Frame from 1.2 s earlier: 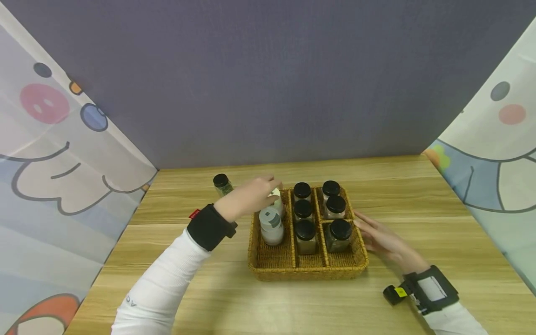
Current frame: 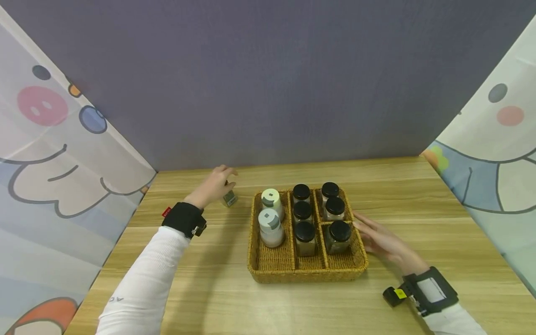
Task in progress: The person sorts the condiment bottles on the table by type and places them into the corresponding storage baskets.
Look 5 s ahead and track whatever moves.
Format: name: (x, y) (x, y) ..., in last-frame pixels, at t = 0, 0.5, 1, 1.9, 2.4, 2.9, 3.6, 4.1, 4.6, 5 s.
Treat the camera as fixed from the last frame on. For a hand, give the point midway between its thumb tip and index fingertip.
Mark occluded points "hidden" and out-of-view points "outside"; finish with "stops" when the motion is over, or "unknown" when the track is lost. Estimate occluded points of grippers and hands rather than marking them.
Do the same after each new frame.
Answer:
small green spice jar with black lid: (228, 195) (227, 193) (227, 192) (227, 192) (225, 191) (231, 185) (243, 180) (255, 181) (269, 182) (284, 186)
left hand: (234, 181) (228, 181) (226, 181) (224, 183) (224, 181) (230, 176) (244, 169) (256, 168) (271, 170) (288, 174)

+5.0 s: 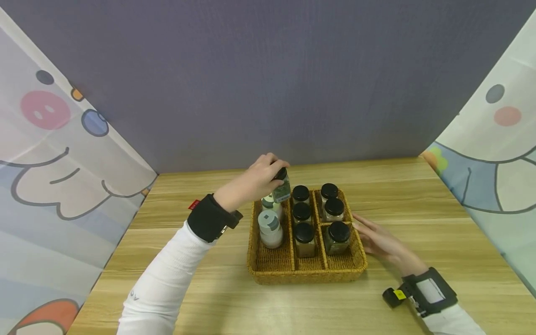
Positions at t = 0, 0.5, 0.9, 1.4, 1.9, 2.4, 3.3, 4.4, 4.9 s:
small green spice jar with black lid: (281, 185) (301, 192) (313, 200) (332, 216) (344, 235) (355, 251) (354, 255) hidden hidden
left hand: (287, 176) (310, 184) (323, 193) (344, 210) (359, 231) (369, 251) (361, 256) (353, 260) (353, 259)

